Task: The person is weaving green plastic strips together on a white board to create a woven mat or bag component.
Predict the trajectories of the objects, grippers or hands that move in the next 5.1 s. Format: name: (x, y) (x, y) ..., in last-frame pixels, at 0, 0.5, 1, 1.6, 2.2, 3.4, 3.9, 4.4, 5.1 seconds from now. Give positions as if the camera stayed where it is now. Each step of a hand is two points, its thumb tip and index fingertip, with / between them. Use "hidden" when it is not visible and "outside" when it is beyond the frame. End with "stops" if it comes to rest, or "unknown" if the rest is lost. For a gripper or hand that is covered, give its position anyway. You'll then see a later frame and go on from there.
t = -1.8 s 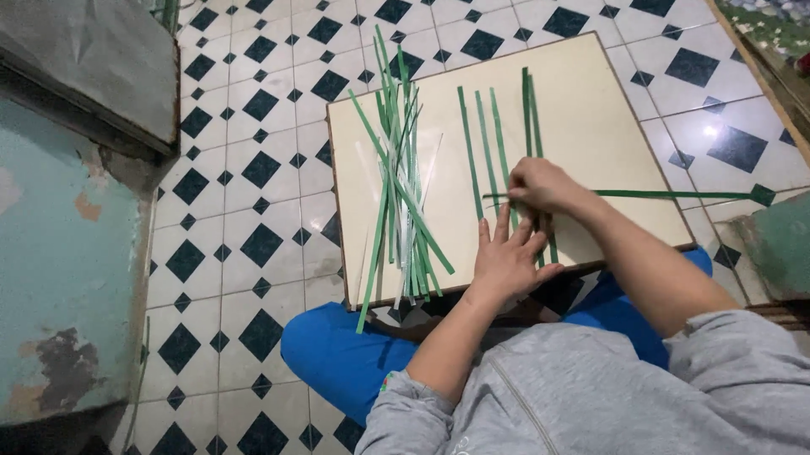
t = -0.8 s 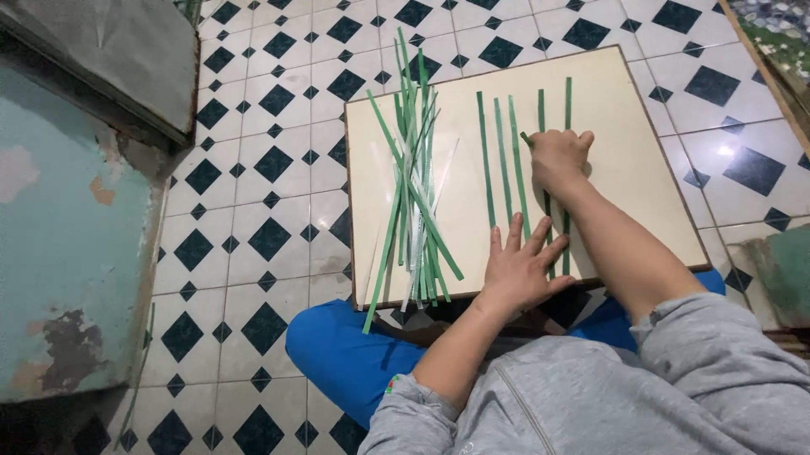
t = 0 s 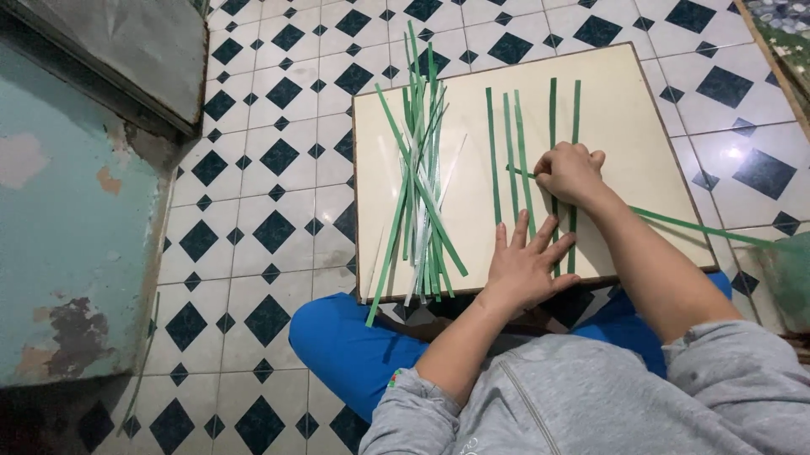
long green plastic strip: (639, 212) (649, 213) (638, 200) (625, 183) (610, 191) (589, 218) (594, 221) (593, 227) (582, 224)
right hand: (539, 178)/(537, 174) (520, 166)/(521, 162) (533, 168)/(542, 164) (507, 193)/(506, 191) (611, 196)/(605, 189) (593, 219)/(586, 213) (608, 230)/(597, 218) (556, 212)/(555, 199) (556, 208)/(547, 198)

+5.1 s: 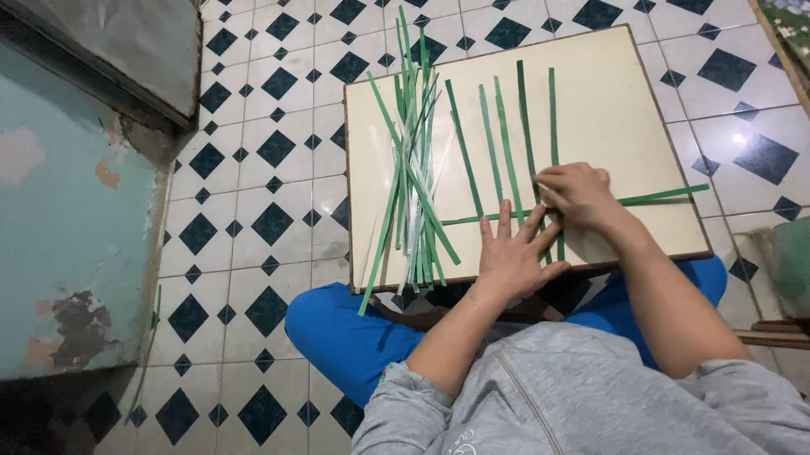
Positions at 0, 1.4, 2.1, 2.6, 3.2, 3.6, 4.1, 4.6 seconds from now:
right hand: (548, 192)/(538, 182) (560, 212)/(558, 215) (580, 210)/(575, 209) (569, 215)/(568, 215) (561, 220)/(558, 216) (563, 219)/(555, 212) (561, 221)/(549, 211) (562, 216)/(551, 206)

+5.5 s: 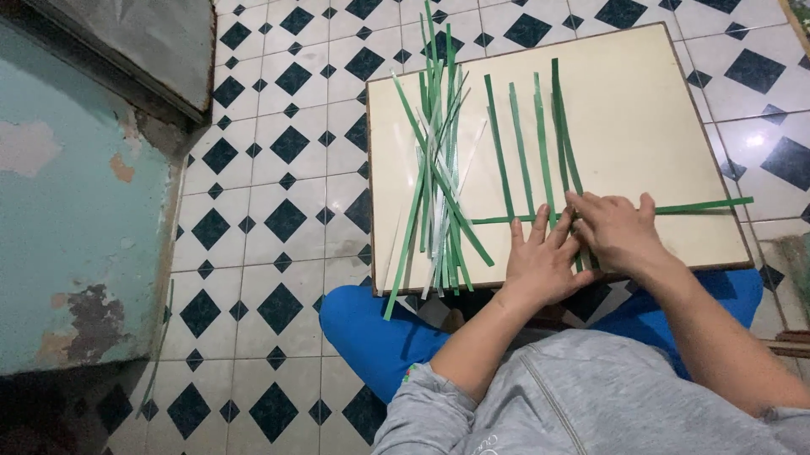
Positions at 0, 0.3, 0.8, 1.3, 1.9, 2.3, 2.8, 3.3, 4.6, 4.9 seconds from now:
long green plastic strip: (435, 174) (435, 174) (435, 174) (435, 174) (435, 174) (435, 174) (435, 174) (435, 174) (670, 157) (581, 148)
left hand: (599, 271)/(585, 222) (585, 274)/(580, 230) (593, 271)/(584, 227) (603, 271)/(589, 222) (604, 268)/(576, 226) (613, 273)/(577, 237) (596, 271)/(576, 232) (589, 286)/(583, 237) (601, 275)/(588, 227) (606, 276)/(591, 228)
right hand: (579, 218)/(568, 196) (573, 223)/(565, 203) (576, 221)/(565, 203) (616, 208)/(603, 191) (502, 232)/(499, 209) (498, 234)/(494, 196) (507, 220)/(499, 188) (468, 221)/(465, 199) (681, 178)/(679, 165) (643, 188)/(637, 180)

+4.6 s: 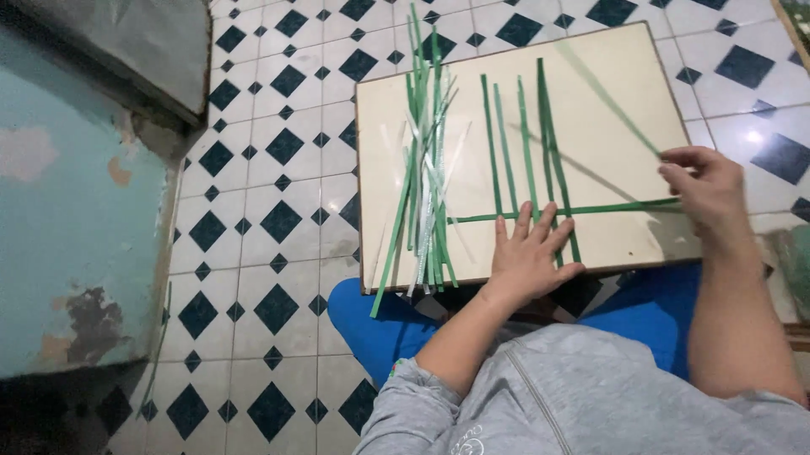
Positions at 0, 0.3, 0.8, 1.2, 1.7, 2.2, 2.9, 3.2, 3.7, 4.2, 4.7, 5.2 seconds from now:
long green plastic strip: (652, 149) (566, 141) (592, 138) (583, 99) (556, 68) (530, 108) (527, 184) (530, 165) (560, 109) (551, 120) (618, 140) (648, 192)
right hand: (661, 169)/(660, 156) (624, 179)/(618, 172) (602, 150)/(599, 134) (585, 107)/(584, 96) (573, 72)/(558, 69) (567, 117)/(558, 115) (574, 186)/(563, 175) (574, 172)/(565, 161) (579, 130)/(575, 115) (579, 144)/(574, 140) (652, 158)/(643, 153) (717, 232)/(702, 212)

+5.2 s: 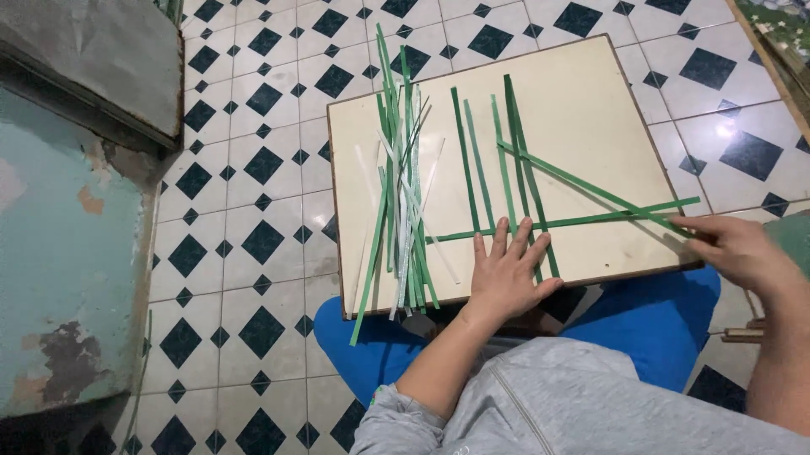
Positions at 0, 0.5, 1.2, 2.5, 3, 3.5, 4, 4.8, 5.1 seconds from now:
long green plastic strip: (620, 202) (614, 203) (648, 159) (654, 189) stops
right hand: (687, 240)/(672, 220) (687, 216)/(661, 208) (576, 166)/(566, 157) (556, 209)/(550, 203) (556, 209)/(550, 204) (555, 209)/(548, 204) (553, 207)/(547, 201) (581, 199)/(576, 198) (580, 198)/(574, 198)

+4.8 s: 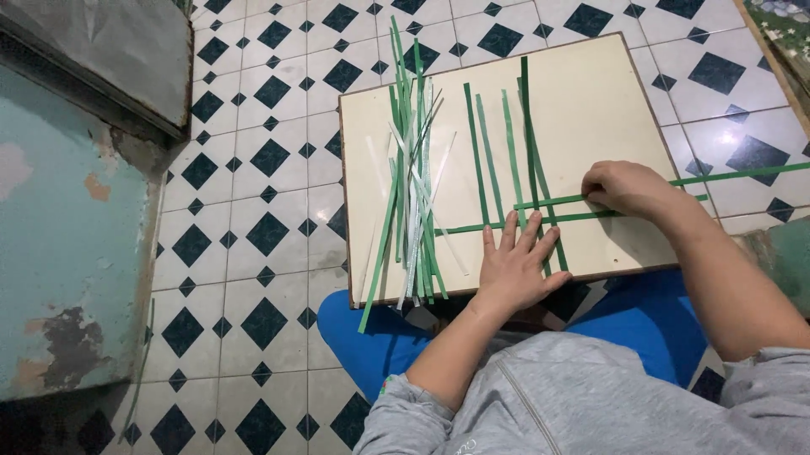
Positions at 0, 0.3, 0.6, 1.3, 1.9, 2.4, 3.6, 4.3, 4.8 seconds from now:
long green plastic strip: (664, 185) (666, 184) (665, 184) (648, 208) (634, 190) (630, 156) (620, 144) (610, 140) (604, 168)
right hand: (591, 198)/(586, 197) (591, 196)/(585, 196) (588, 197)/(583, 197) (515, 193)/(515, 193) (497, 150)/(503, 152) (488, 176)/(486, 174) (493, 179)/(497, 176) (480, 189)/(479, 187) (533, 152)/(531, 142)

